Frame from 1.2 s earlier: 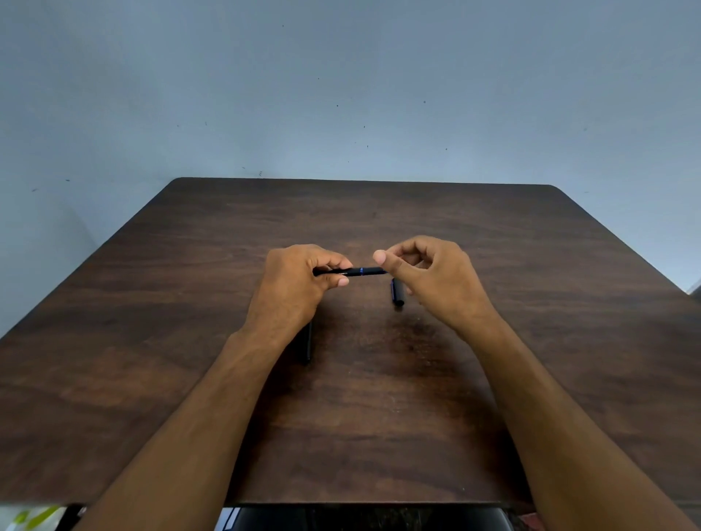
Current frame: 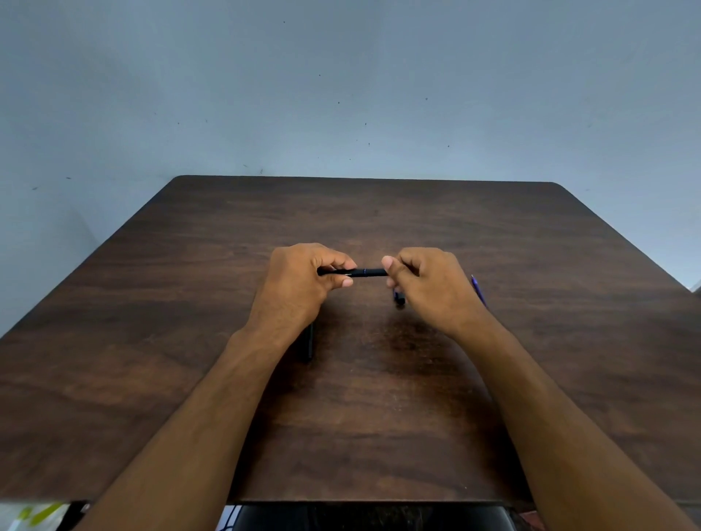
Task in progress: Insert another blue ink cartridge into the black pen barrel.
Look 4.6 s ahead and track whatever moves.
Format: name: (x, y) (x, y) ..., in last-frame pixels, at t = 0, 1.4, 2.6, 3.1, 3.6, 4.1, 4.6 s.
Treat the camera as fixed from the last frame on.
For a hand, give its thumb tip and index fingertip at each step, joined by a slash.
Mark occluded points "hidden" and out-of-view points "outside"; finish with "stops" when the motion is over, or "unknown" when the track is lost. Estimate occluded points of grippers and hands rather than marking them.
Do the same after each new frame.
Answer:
black pen cap with blue clip: (400, 297) (400, 297) (400, 297) (400, 297) (402, 282) (410, 255) (402, 258)
right hand: (383, 255)/(388, 286) (384, 259)/(401, 288) (384, 254)/(399, 285) (401, 258)/(407, 273) (392, 287)/(400, 282) (410, 249)/(408, 242) (397, 252)/(399, 250)

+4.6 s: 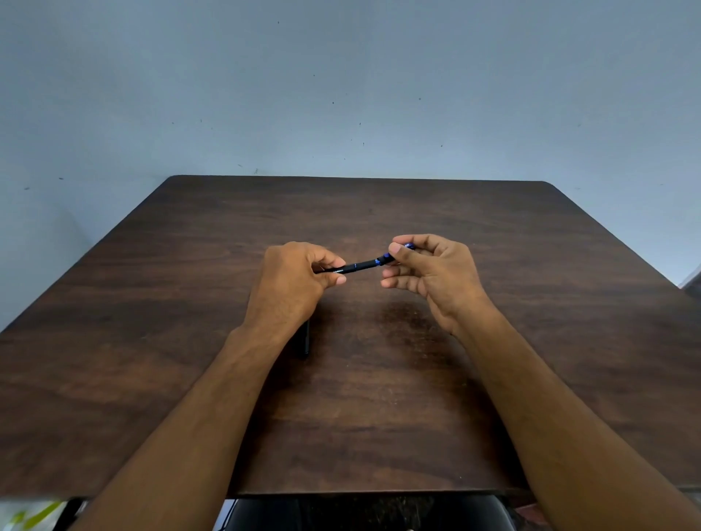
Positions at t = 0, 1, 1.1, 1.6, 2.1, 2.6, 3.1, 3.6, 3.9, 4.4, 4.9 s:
black pen with blue tip: (343, 269) (346, 267) (348, 267) (350, 269) (356, 261) (366, 259) (346, 264) (343, 284) (333, 300) (328, 308) (324, 310)
black pen cap with blue clip: (396, 254) (376, 261) (376, 262) (376, 262) (385, 245) (391, 242) (372, 233) (335, 247) (327, 270) (321, 280) (320, 279)
left hand: (346, 279)/(345, 261) (347, 275)/(345, 258) (347, 273)/(346, 257) (351, 276)/(348, 260) (359, 269)/(353, 253) (369, 264)/(364, 254) (357, 254)/(347, 263) (298, 230)/(297, 251) (306, 241)/(304, 261) (311, 245)/(309, 262) (316, 253)/(313, 260)
right hand: (392, 250)/(393, 247) (384, 253)/(376, 257) (386, 253)/(376, 257) (385, 255)/(377, 254) (383, 251)/(383, 250) (390, 246)/(388, 247) (355, 254)/(351, 262) (338, 269)/(340, 277) (327, 285)/(338, 295) (321, 286)/(332, 295) (316, 286)/(330, 293)

